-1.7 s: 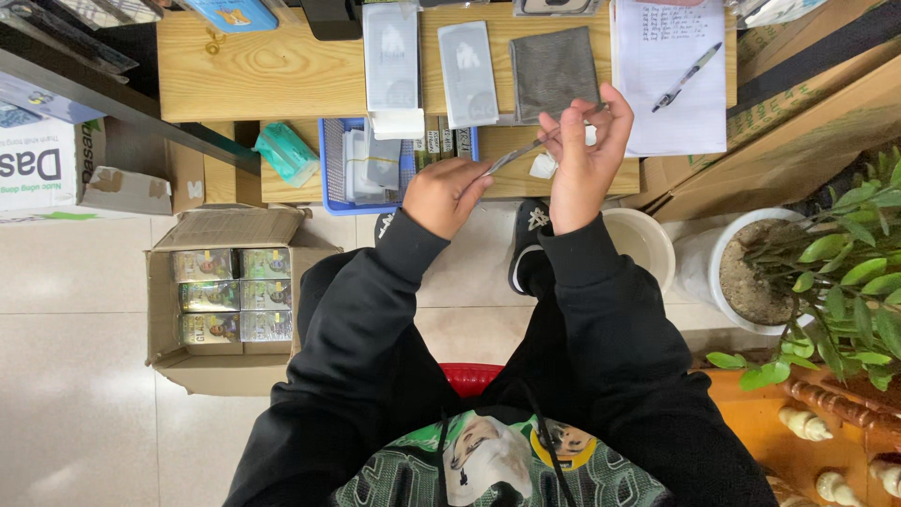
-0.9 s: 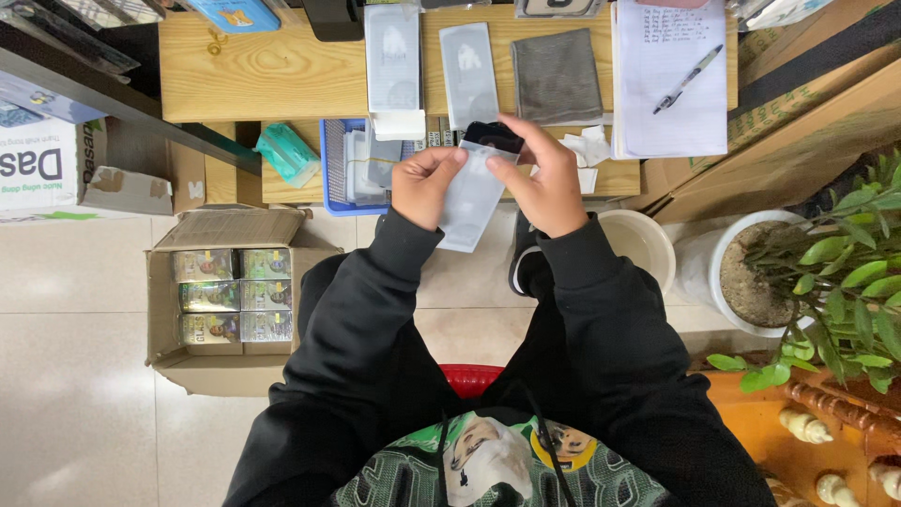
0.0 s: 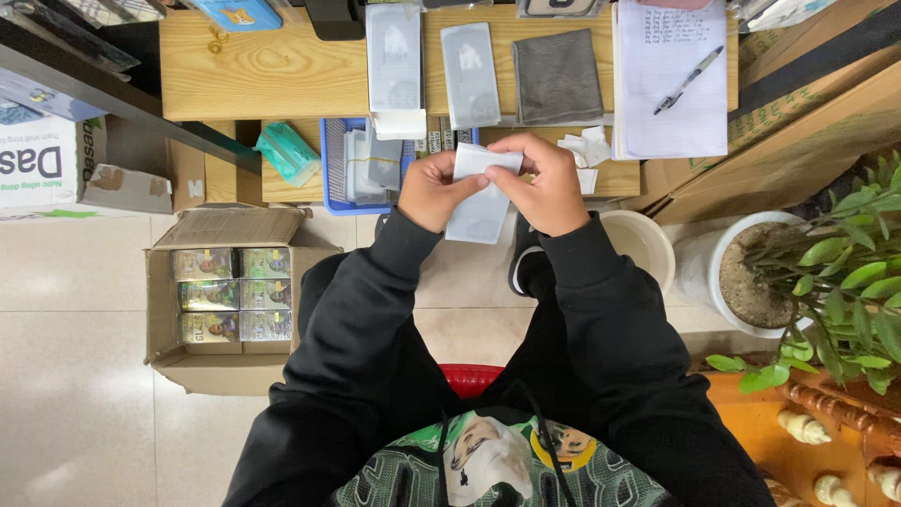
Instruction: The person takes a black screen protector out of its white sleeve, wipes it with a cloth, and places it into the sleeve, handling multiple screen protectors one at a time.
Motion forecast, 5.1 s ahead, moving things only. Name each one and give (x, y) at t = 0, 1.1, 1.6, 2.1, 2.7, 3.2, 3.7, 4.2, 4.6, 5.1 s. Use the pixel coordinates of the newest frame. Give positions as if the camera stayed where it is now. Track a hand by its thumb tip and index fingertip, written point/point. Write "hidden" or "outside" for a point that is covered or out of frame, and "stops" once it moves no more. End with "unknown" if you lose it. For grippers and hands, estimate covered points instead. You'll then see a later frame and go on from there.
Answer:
white protector sleeve: (481, 194) (473, 144) (479, 148) (472, 141) (462, 130) (483, 151) (484, 147) (482, 149) (480, 146) (476, 140)
left hand: (496, 177)/(485, 168) (453, 148)/(424, 128) (467, 156)/(431, 147) (442, 136)/(427, 133) (431, 131)/(418, 110) (477, 159)/(447, 138) (474, 159)/(446, 144) (469, 156)/(438, 150) (463, 151)/(437, 138) (436, 140)/(430, 131)
right hand: (492, 169)/(493, 146) (494, 150)/(508, 143) (480, 156)/(524, 159) (500, 142)/(520, 138) (486, 159)/(542, 88) (495, 154)/(517, 141) (493, 146)/(524, 138) (480, 157)/(521, 152) (495, 155)/(526, 148) (512, 146)/(524, 141)

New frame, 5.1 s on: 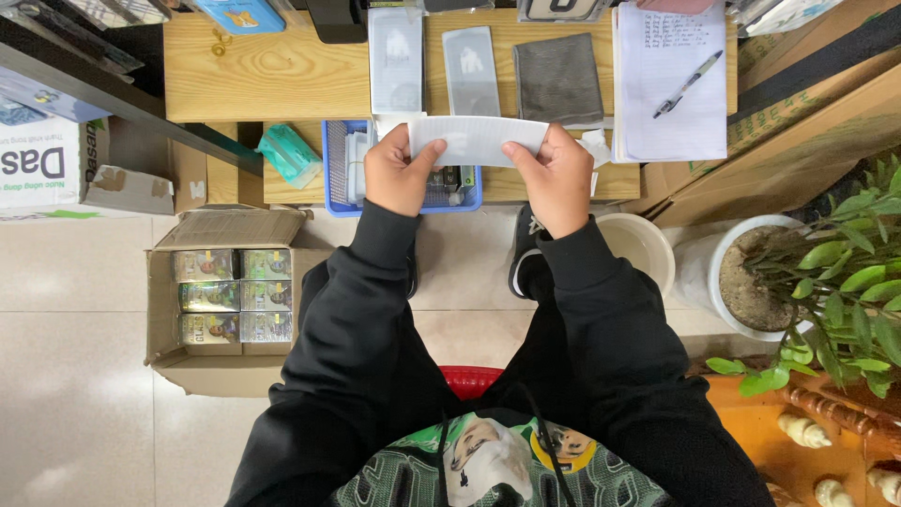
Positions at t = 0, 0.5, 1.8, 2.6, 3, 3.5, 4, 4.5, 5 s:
white protector sleeve: (477, 142) (465, 117) (399, 69) stops
white protector sleeve: (472, 76) (472, 76) (472, 76) (472, 76) (491, 102) (468, 145) (459, 150) (464, 152) (506, 212)
black screen protector: hidden hidden hidden hidden hidden hidden hidden (466, 82) (532, 158)
left hand: (437, 142)/(432, 133) (419, 126)/(424, 120) (419, 104)/(389, 76) (468, 119)/(468, 135) (481, 146)/(481, 156) (449, 113)/(490, 109) (428, 102)/(500, 115) (439, 118)/(506, 134) (491, 184)/(524, 168)
right hand: (513, 148)/(525, 143) (506, 141)/(500, 125) (516, 170)/(502, 148) (533, 162)/(527, 133) (517, 141)/(531, 121) (480, 162)/(475, 167) (459, 191)/(460, 204) (482, 186)/(475, 189) (547, 147)/(540, 149)

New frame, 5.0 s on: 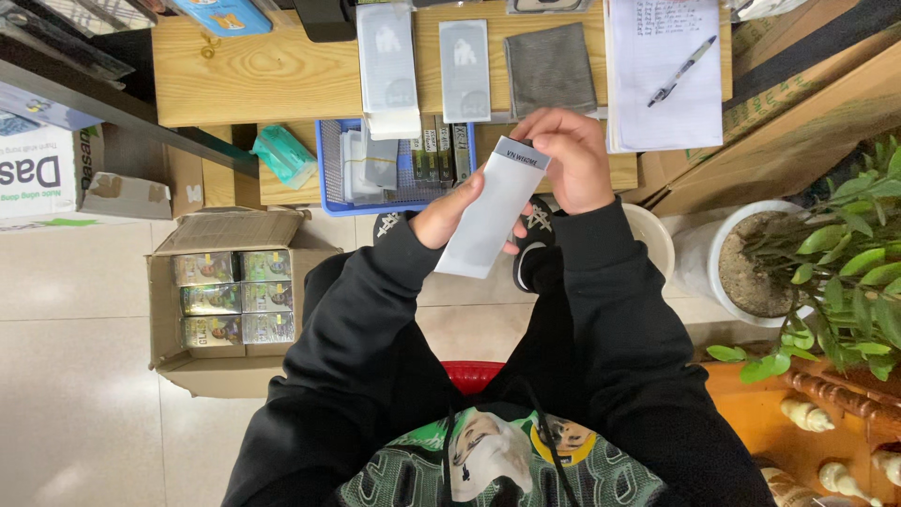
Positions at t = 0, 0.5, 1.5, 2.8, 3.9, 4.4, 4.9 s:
white protector sleeve: (491, 208) (495, 216) (509, 226) (493, 232) (432, 200) (435, 201) (454, 213)
black screen protector: (521, 152) (528, 160) (542, 150) (502, 197) (431, 148) (436, 151) (464, 171)
left hand: (481, 180)/(515, 162) (486, 182)/(533, 185) (489, 184)/(551, 194) (476, 162)/(538, 188) (391, 128)/(451, 116) (396, 125)/(457, 115) (435, 145)/(490, 148)
right hand: (535, 141)/(529, 143) (539, 151)/(541, 152) (576, 116)/(523, 118) (563, 111)/(507, 103) (440, 240)/(409, 182) (441, 250)/(408, 193) (505, 185)/(497, 105)

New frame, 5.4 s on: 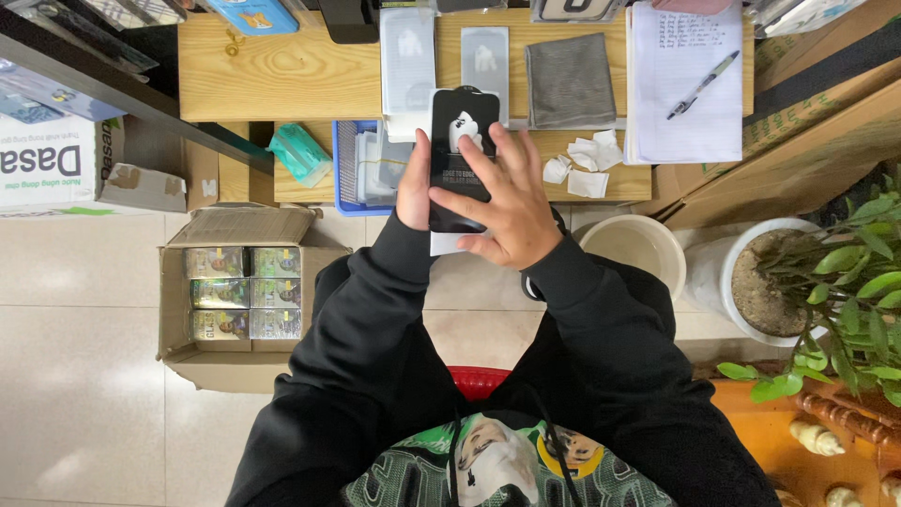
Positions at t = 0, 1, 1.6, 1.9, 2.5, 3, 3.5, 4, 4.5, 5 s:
white protector sleeve: (456, 208) (468, 216) (424, 181) (416, 175) (434, 180) (430, 182) (418, 162) (465, 183) (484, 187) (467, 176)
black screen protector: (463, 158) (479, 174) (410, 132) (401, 127) (424, 134) (420, 133) (433, 140) (481, 174) (494, 179) (534, 167)
left hand: (413, 114)/(488, 123) (444, 148)/(506, 156) (366, 112)/(446, 98) (357, 105)/(410, 80) (377, 107)/(435, 86) (377, 110)/(388, 76) (390, 104)/(443, 86) (454, 153)/(473, 98) (509, 191)/(496, 116) (489, 169)/(466, 103)
right hand: (458, 251)/(428, 195) (518, 186)/(524, 105) (470, 239)/(449, 168) (471, 244)/(445, 181) (460, 254)/(435, 196) (483, 236)/(456, 183) (457, 264)/(431, 212) (487, 226)/(461, 172) (508, 183)/(521, 112) (570, 132)/(554, 92)

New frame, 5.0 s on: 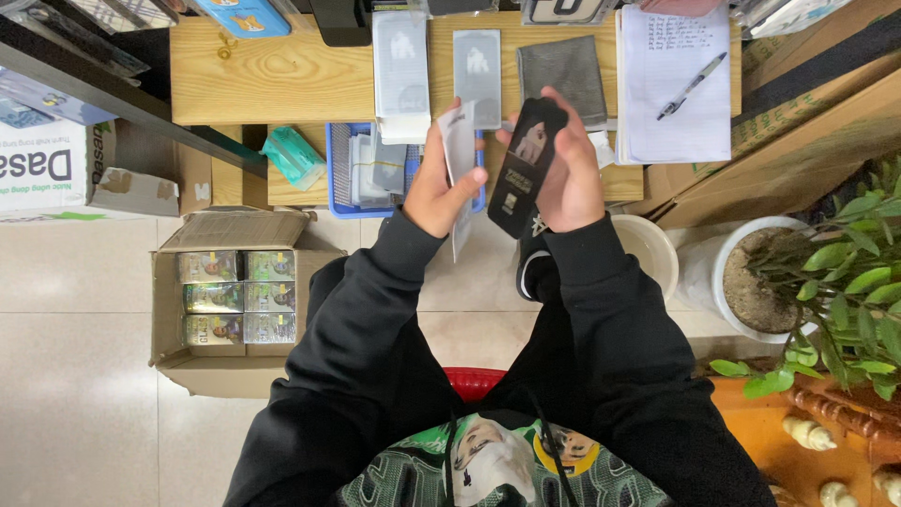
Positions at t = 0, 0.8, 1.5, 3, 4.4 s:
white protector sleeve: (459, 177) (463, 182) (467, 182) (464, 184) (473, 164)
black screen protector: (525, 168) (538, 173) (535, 170) (518, 170) (548, 142)
left hand: (481, 170)/(457, 105) (486, 168)/(468, 111) (489, 173)/(471, 113) (464, 149)/(458, 176) (462, 170)/(475, 148)
right hand: (560, 133)/(544, 94) (594, 140)/(545, 97) (589, 131)/(545, 92) (541, 156)/(533, 97) (605, 127)/(596, 79)

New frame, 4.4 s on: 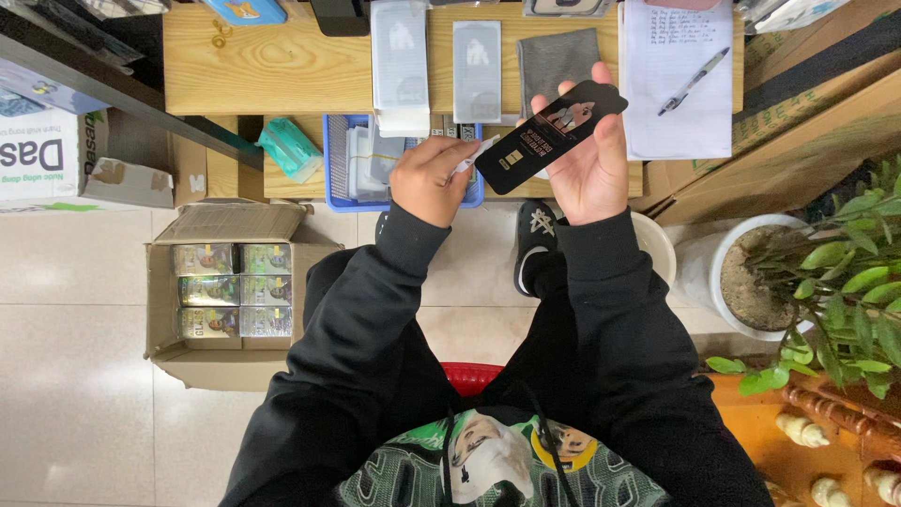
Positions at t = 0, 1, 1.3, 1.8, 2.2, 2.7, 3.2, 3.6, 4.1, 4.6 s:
white protector sleeve: (473, 158) (481, 160) (481, 160) (481, 162) (482, 163) (482, 163) (479, 169) stops
black screen protector: (550, 137) (556, 136) (548, 138) (552, 133) (555, 136) (551, 135) (551, 133) (546, 137) (533, 141) (532, 129)
left hand: (462, 164)/(476, 142) (474, 161)/(483, 152) (466, 171)/(483, 152) (472, 167)/(482, 153) (472, 168)/(483, 156) (473, 169)/(483, 158) (480, 171)/(493, 162) (490, 175)/(495, 165) (490, 174)/(494, 168) (491, 170)/(480, 178)
right hand: (608, 122)/(599, 72) (614, 109)/(600, 83) (604, 106)/(589, 84) (599, 105)/(605, 90) (606, 111)/(609, 92) (603, 105)/(611, 90) (588, 111)/(617, 83) (581, 110)/(610, 88) (560, 114)/(598, 75) (556, 117)/(583, 81)

